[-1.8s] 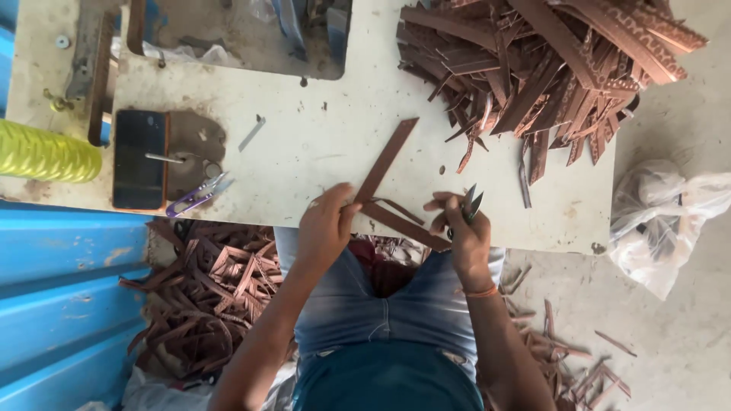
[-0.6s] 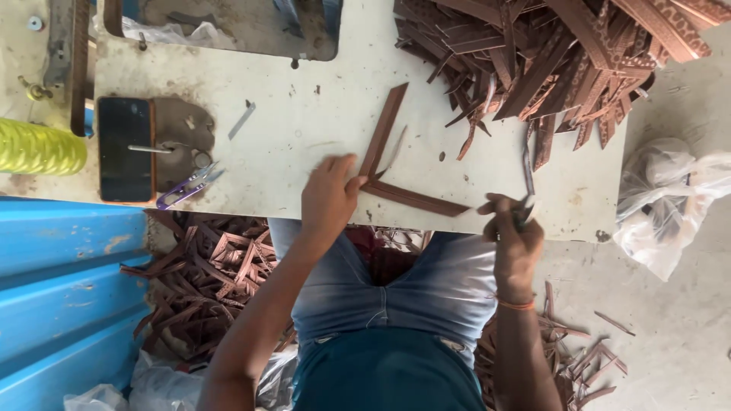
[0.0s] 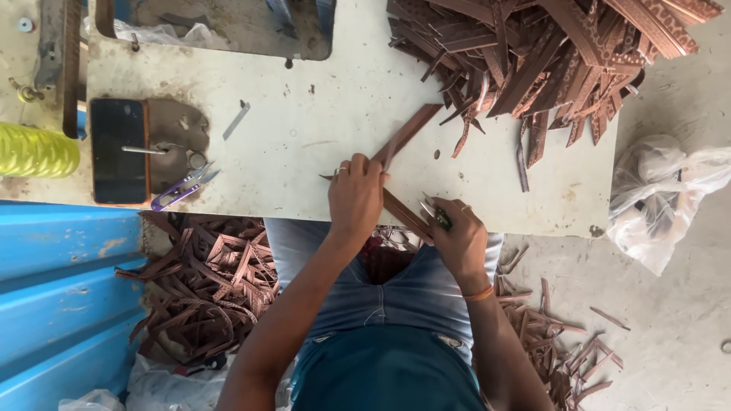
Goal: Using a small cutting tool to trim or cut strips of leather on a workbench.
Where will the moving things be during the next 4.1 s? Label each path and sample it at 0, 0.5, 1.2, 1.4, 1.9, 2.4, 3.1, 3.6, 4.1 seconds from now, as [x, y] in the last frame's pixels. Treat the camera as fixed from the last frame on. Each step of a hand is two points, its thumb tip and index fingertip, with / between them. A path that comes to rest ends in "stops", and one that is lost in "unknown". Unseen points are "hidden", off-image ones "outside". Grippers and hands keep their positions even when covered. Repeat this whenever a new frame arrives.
dark green thread snips: [435, 212] [414, 212] [405, 201] [399, 197] [390, 195] [396, 198] [393, 197] [391, 193] [392, 190]
thin brown leather offcut: [387, 158] hidden hidden hidden hidden [349, 187] [346, 184] stops
left hand: [388, 178]/[374, 173] [377, 181]/[369, 180] [374, 185]/[368, 180] [375, 185]/[366, 184] [377, 188]/[367, 188] [373, 184]/[369, 182] stops
right hand: [428, 216]/[434, 201] [413, 216]/[413, 197] [402, 204]/[402, 187] [401, 201]/[398, 188] [401, 198]/[392, 188] [399, 203]/[397, 192] [398, 199]/[395, 191] stops

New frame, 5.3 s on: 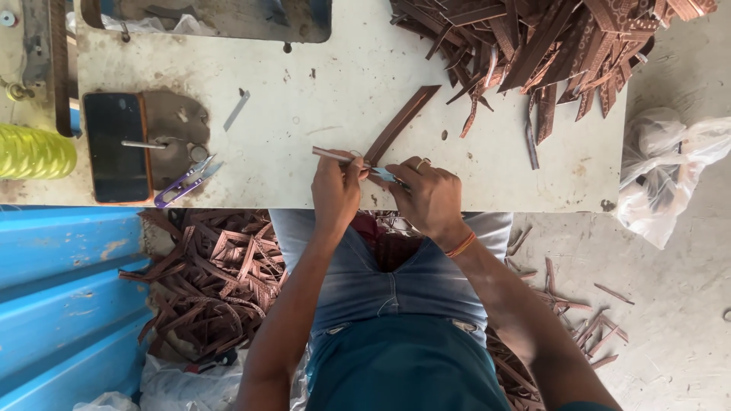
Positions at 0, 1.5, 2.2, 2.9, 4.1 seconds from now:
thin brown leather offcut: [336, 155] [329, 163] [336, 170] stops
right hand: [389, 181]/[390, 171] [388, 185]/[404, 168] [388, 182]/[389, 170] [386, 179]/[391, 168] [392, 180]/[405, 168]

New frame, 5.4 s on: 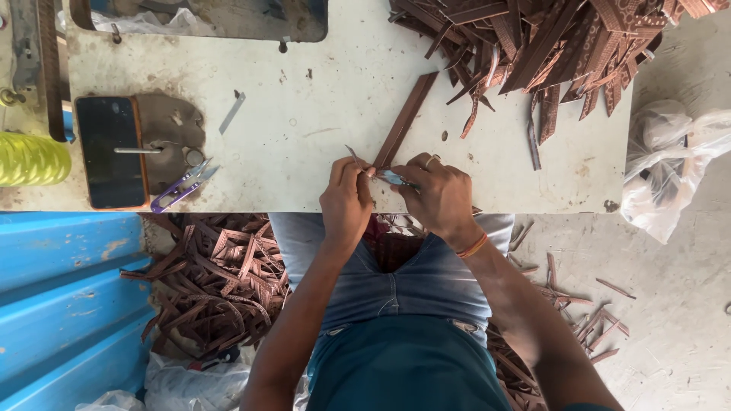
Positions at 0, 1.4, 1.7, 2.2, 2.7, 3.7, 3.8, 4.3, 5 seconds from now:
dark green thread snips: [396, 179] [415, 178] [402, 185] [389, 186] [390, 176] [411, 187] [393, 192] [232, 318] [454, 187]
V-shaped brown leather strap: [387, 152] [387, 151] [382, 155] [380, 155] [379, 153] [395, 161] [373, 167] [170, 346] hidden
thin brown leather offcut: [356, 158] [330, 157] [340, 157] [333, 155] [336, 154] [380, 242] [390, 230] hidden hidden
left hand: [369, 169]/[365, 172] [357, 168]/[357, 168] [359, 171]/[358, 170] [357, 171]/[356, 171] [357, 172]/[356, 174] [383, 250]/[378, 251] [395, 243]/[388, 245] [403, 231]/[393, 216] [412, 264]/[410, 260]
right hand: [394, 185]/[395, 171] [407, 179]/[411, 170] [392, 187]/[398, 169] [386, 190]/[389, 177] [386, 183]/[390, 170] [402, 190]/[412, 177] [384, 196]/[389, 184] [274, 309]/[241, 286] [452, 171]/[449, 151]

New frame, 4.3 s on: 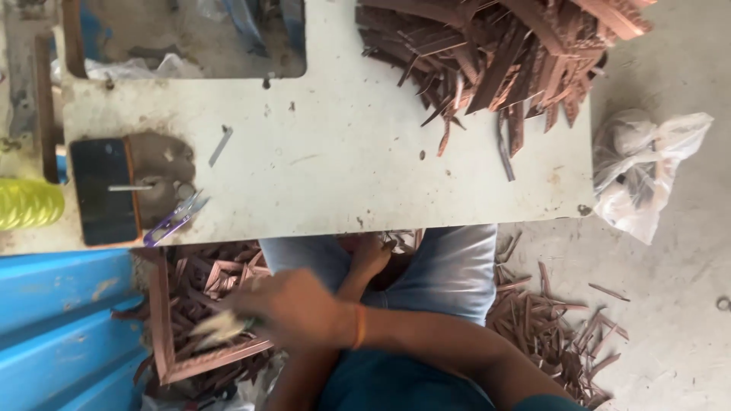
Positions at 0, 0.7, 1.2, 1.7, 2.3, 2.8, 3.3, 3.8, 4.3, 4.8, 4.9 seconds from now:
dark green thread snips: [225, 326] [430, 187] [407, 167] [398, 190] [393, 187] [385, 186] [387, 185] [386, 188] [390, 186] stops
V-shaped brown leather strap: hidden [371, 105] [370, 146] [375, 159] [378, 160] stops
thin brown leather offcut: hidden [331, 139] [373, 165] hidden hidden hidden hidden hidden hidden hidden hidden
left hand: [395, 239]/[384, 224] [403, 268]/[401, 264] [375, 177]/[359, 158] [367, 177]/[364, 175] stops
right hand: [267, 316]/[233, 295] [427, 172]/[422, 153] [397, 169]/[404, 160] [392, 192]/[400, 177] [397, 191]/[393, 178] [396, 189]/[389, 181] [400, 190]/[391, 176] [383, 186]/[391, 185] [400, 191]/[394, 180] stops

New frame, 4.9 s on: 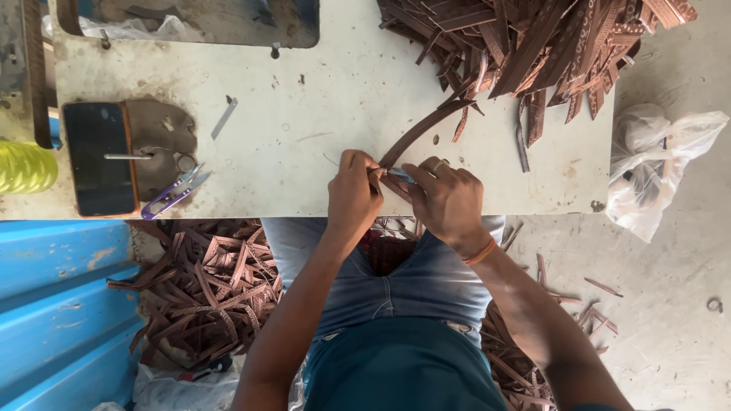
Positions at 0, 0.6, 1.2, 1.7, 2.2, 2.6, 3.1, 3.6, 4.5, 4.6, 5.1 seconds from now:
dark green thread snips: [403, 175] [399, 179] [396, 178] [404, 176] [394, 174] [421, 185] [426, 183] [412, 185] [412, 184] [414, 185] [405, 180]
V-shaped brown leather strap: [394, 152] [395, 153] [394, 155] [397, 153] [397, 155] [404, 157] stops
thin brown leather offcut: hidden hidden hidden hidden hidden [370, 180] [370, 179] [381, 177] [357, 170] stops
left hand: [379, 171]/[373, 170] [376, 168]/[372, 170] [379, 170]/[373, 171] [378, 175]/[374, 171] [379, 175]/[376, 173] [392, 178]/[382, 169] [383, 175]/[378, 175] [389, 174]/[384, 178] [379, 168]/[379, 178] stops
right hand: [412, 181]/[406, 169] [407, 182]/[403, 175] [404, 183]/[401, 174] [408, 182]/[407, 172] [409, 179]/[403, 176] [405, 191]/[419, 169] [420, 186]/[430, 166] [405, 185]/[410, 177] [406, 186]/[414, 180] [407, 187]/[416, 179] [404, 183]/[409, 178]

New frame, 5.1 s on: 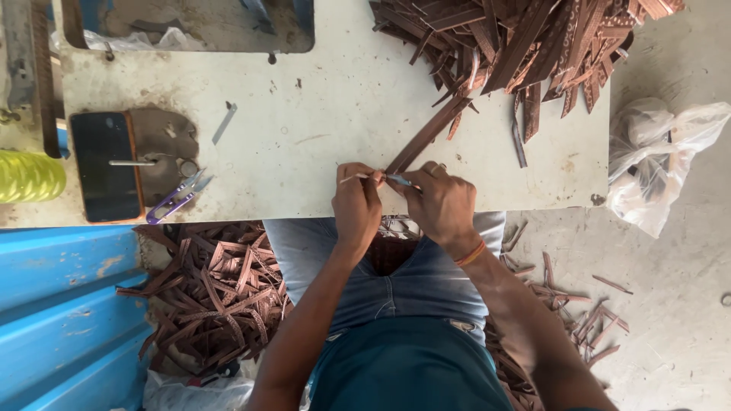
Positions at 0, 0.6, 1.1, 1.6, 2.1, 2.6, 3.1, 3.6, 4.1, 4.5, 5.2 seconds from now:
dark green thread snips: [401, 180] [402, 179] [437, 213] [301, 291] outside [410, 204] [403, 190] [414, 188] [398, 191] [388, 185] [422, 192]
V-shaped brown leather strap: [402, 160] [402, 159] [432, 184] [280, 323] hidden hidden hidden hidden hidden hidden hidden
V-shaped brown leather strap: hidden hidden hidden hidden hidden [373, 168] [384, 159] [386, 162] [385, 163] [381, 160] [388, 165]
thin brown leather offcut: [358, 176] [366, 178] [265, 180] hidden hidden hidden hidden hidden hidden hidden hidden
left hand: [377, 172]/[377, 179] [372, 172]/[374, 178] [298, 174]/[304, 176] [404, 248]/[398, 244] [392, 235]/[385, 226] [400, 254]/[395, 253] [385, 194]/[373, 173] [376, 176]/[369, 178] [377, 178]/[376, 179] [376, 175]/[374, 179] [382, 182]/[379, 180]
right hand: [401, 184]/[405, 178] [407, 183]/[411, 177] [424, 216]/[432, 205] [314, 289]/[298, 267] outside [409, 208]/[402, 186] [393, 196]/[401, 181] [409, 195]/[414, 176] [406, 196]/[402, 182] [401, 190]/[394, 179] [400, 196]/[412, 173]

